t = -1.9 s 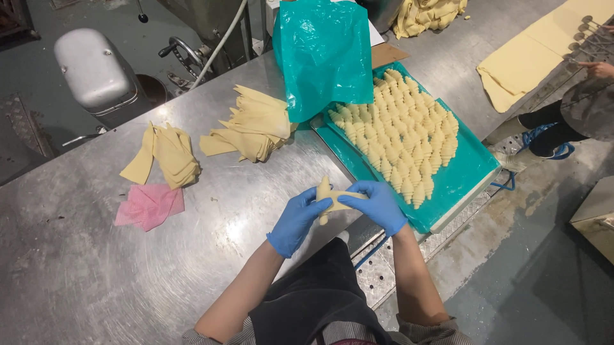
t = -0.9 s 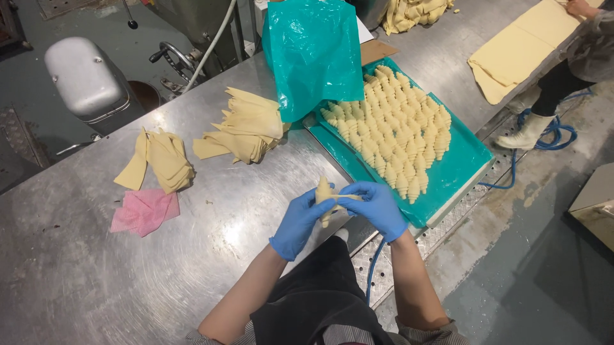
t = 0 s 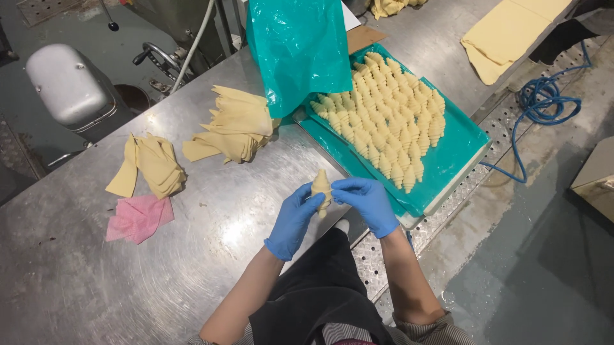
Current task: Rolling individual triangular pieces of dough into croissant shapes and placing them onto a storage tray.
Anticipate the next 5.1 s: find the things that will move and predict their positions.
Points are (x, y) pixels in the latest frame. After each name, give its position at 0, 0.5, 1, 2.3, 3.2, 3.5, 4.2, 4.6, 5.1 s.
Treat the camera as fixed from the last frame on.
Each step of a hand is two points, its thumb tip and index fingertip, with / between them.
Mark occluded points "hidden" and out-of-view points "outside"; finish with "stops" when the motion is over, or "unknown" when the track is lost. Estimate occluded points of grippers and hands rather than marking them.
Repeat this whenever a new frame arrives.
rolled dough croissant: (321, 193) (346, 206) (431, 162) hidden hidden hidden hidden hidden hidden
dough triangle for a croissant: hidden hidden hidden hidden (243, 122) (238, 124) (187, 244) (136, 287) (118, 309)
left hand: (320, 197)/(323, 184) (333, 199)/(353, 207) (275, 198)/(279, 205) (237, 175)/(234, 171) (225, 201)/(234, 196) (202, 208)/(211, 200) (167, 243)/(178, 237) (146, 299)/(158, 287) (127, 319)/(141, 307)
right hand: (339, 195)/(335, 185) (349, 211)/(331, 194) (423, 165)/(433, 163) (258, 134)/(262, 134) (254, 128)/(265, 135) (247, 132)/(249, 131) (205, 221)/(190, 242) (118, 282)/(121, 288) (91, 304)/(94, 305)

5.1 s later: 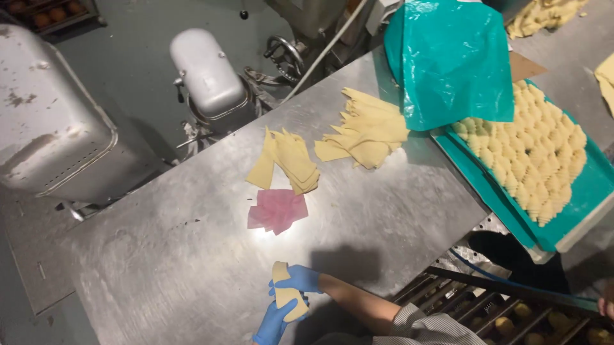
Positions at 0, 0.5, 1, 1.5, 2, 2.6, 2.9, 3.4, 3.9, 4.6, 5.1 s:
dough triangle for a croissant: (288, 291) (313, 285) (314, 292) (323, 283) (334, 274) (390, 255) (417, 236) (410, 213) (404, 215) (414, 215) (415, 214)
tray of croissants with teal liner: (526, 158) (526, 158) (526, 158) (550, 137) (521, 126) stops
left hand: (294, 302)/(298, 292) (316, 296)/(320, 293) (324, 296)/(322, 288) unknown
right hand: (276, 285)/(271, 286) (305, 282)/(300, 276) (540, 239)/(529, 244) (558, 192)/(539, 190) (334, 251)/(331, 267) (387, 243)/(376, 239) (419, 216)/(407, 213) (410, 167)/(403, 169) (397, 163)/(398, 164) (429, 240)/(427, 233) (422, 250)/(422, 246)

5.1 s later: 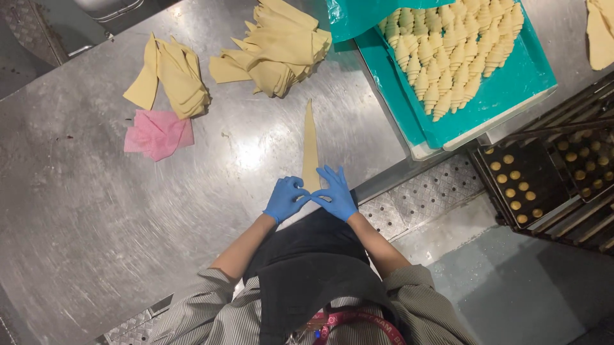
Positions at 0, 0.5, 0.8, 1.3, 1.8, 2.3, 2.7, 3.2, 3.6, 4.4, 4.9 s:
dough triangle for a croissant: (311, 161) (309, 168) (312, 170) (310, 166) (309, 159) (310, 149) (309, 156) (311, 162) (311, 156) (306, 150) (309, 145)
left hand: (310, 199)/(308, 196) (300, 210)/(301, 204) (300, 204)/(302, 199) (300, 215)/(310, 201) (303, 211)/(310, 193) (311, 199)/(308, 175) (309, 189)/(307, 170) (302, 203)/(309, 196) (313, 213)/(311, 188) (321, 196)/(315, 170) (321, 151)/(315, 128)
right hand: (312, 200)/(313, 195) (321, 206)/(323, 200) (320, 203)/(321, 198) (321, 216)/(315, 199) (317, 213)/(313, 191) (310, 199)/(312, 174) (312, 189)/(312, 170) (321, 202)/(315, 195) (314, 212)/(315, 189) (323, 158)/(325, 139) (332, 154)/(336, 138)

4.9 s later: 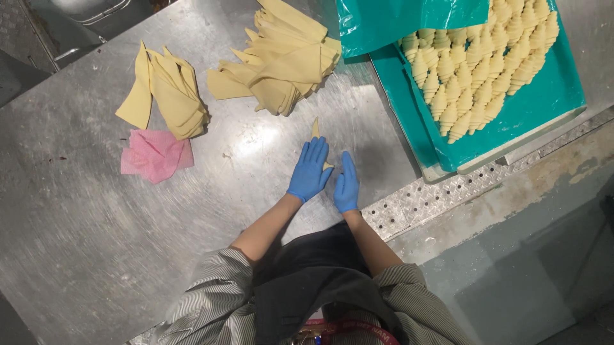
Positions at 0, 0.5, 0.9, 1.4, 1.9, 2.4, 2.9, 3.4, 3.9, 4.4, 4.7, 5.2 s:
dough triangle for a croissant: (317, 161) (318, 162) (319, 163) (318, 166) (320, 145) (341, 189) (343, 205) (345, 209) (347, 207) (348, 205) (358, 200) (389, 181)
left hand: (329, 168)/(323, 144) (313, 180)/(311, 169) (319, 189)/(318, 173) (318, 196)/(324, 185) (329, 157)/(325, 152) (337, 194)/(337, 177) (337, 207)/(343, 187) (347, 216)/(350, 190) (350, 216)/(352, 191) (353, 212)/(354, 188) (366, 208)/(368, 186) (380, 184)/(392, 178)
right hand: (341, 172)/(345, 155) (333, 171)/(332, 165) (327, 176)/(328, 167) (326, 180)/(327, 174) (344, 154)/(348, 139) (355, 184)/(353, 189) (361, 203)/(362, 202) (364, 202)/(365, 198) (370, 207)/(366, 198) (378, 205)/(373, 194) (381, 202)/(376, 190) (404, 189)/(399, 178)

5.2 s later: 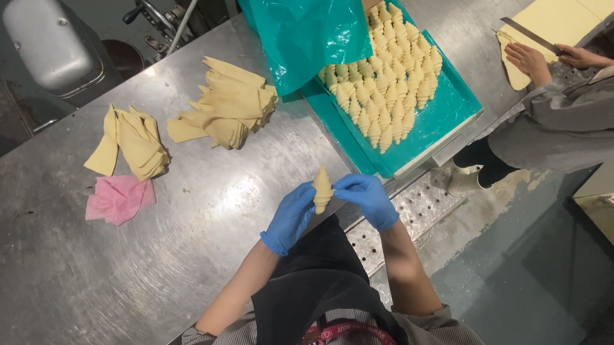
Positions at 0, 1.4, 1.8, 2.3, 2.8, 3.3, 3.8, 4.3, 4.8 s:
dough triangle for a croissant: (322, 190) (410, 111) hidden hidden hidden hidden hidden hidden hidden
flat dough triangle: hidden hidden hidden hidden (239, 99) (239, 184) (235, 190) (224, 188) (219, 184)
dough triangle with bent tip: hidden hidden hidden hidden (243, 100) (243, 182) (237, 189) (227, 187) (226, 186)
left hand: (311, 190)/(325, 187) (294, 186)/(289, 188) (292, 185)/(288, 189) (231, 212)/(236, 211) (215, 196)/(218, 189) (237, 189)/(245, 180) (234, 200)/(230, 181) (222, 196)/(230, 184) (216, 195)/(216, 173)
right hand: (338, 196)/(334, 187) (408, 116)/(414, 115) (396, 111)/(400, 107) (238, 108)/(243, 92) (240, 117)/(240, 105) (243, 187)/(243, 173) (243, 192)/(242, 181) (232, 208)/(226, 189) (229, 207)/(224, 175)

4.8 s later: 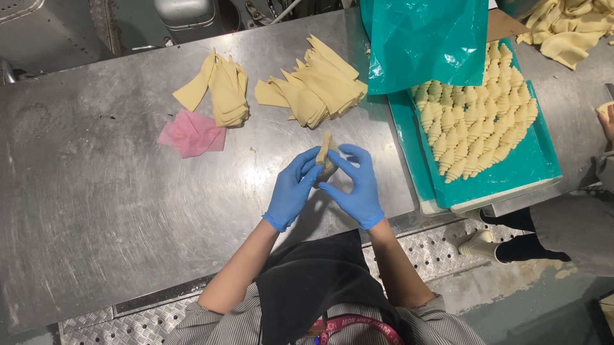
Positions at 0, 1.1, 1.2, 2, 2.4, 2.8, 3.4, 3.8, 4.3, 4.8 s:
flat dough triangle: (322, 159) (286, 225) (270, 232) (312, 198) (317, 200) (325, 198) (305, 190) (295, 192) (291, 191) (292, 186)
dough triangle with bent tip: (328, 163) (333, 195) (341, 181) (366, 135) stops
left hand: (319, 168)/(320, 149) (264, 232)/(278, 223) (254, 235)/(266, 228) (294, 168)/(313, 185) (320, 209)/(322, 208) (327, 221)/(328, 221) (314, 223)/(317, 224) (309, 219)/(309, 221) (299, 215)/(303, 229) (295, 228)/(295, 222)
right hand: (323, 183)/(332, 152) (355, 170)/(361, 178) (361, 160)/(367, 168) (311, 193)/(306, 191) (318, 198)/(313, 200) (324, 172)/(318, 175) (293, 131)/(293, 137) (276, 130)/(275, 134) (285, 141)/(284, 126) (302, 225)/(302, 216)

